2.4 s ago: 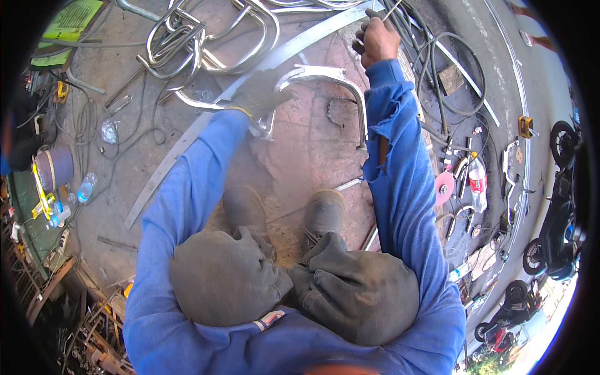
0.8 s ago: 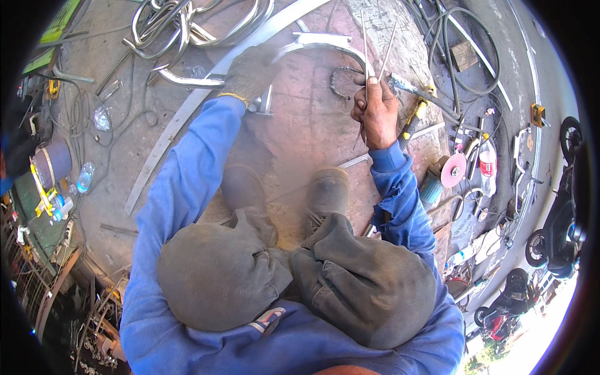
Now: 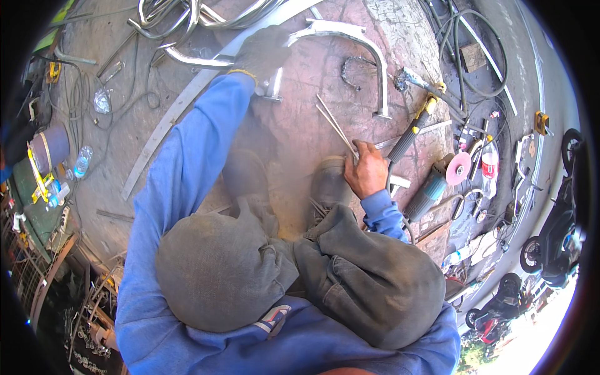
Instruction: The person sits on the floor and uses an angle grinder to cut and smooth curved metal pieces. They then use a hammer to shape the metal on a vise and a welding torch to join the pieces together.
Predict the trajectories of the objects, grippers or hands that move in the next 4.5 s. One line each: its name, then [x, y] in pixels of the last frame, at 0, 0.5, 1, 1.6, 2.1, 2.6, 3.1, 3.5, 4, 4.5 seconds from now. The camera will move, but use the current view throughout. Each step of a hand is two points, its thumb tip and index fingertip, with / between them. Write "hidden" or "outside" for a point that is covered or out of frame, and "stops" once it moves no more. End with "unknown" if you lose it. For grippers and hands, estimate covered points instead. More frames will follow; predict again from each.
thin welding rods: [338, 128] [336, 142] stops
U-shaped chrome tube frame: [335, 29] [340, 35] [347, 33] [339, 31] [335, 29] stops
black sunglasses: hidden hidden hidden [342, 309] [466, 338] hidden hidden hidden hidden hidden
right hand: [354, 152]/[356, 140] [443, 229]/[444, 205] unknown

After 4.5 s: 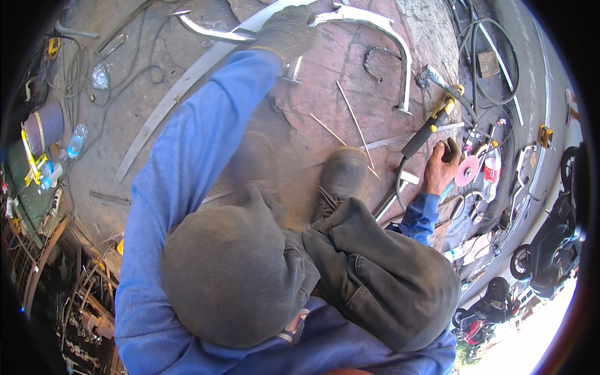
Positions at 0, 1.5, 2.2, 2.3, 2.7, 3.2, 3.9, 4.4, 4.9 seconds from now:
yellow and black electrode holder: [432, 125] [434, 141] [465, 178] [456, 162] [461, 93] [497, 90] [449, 75] [476, 104] [445, 112]
right hand: [440, 144]/[449, 139] [422, 155]/[417, 152] [429, 205]/[448, 191] [424, 195]/[444, 180] [437, 114]/[454, 112] [467, 94]/[479, 102] [428, 92]/[442, 93] [445, 120]/[456, 122] [417, 150]/[441, 131]

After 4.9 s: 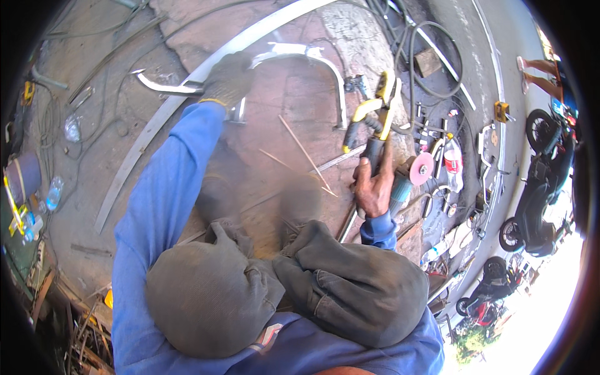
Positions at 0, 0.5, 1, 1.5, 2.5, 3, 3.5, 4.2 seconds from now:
yellow and black electrode holder: [381, 120] [371, 131] [371, 129] [366, 129] [367, 127] [371, 128] [370, 127] [366, 126]

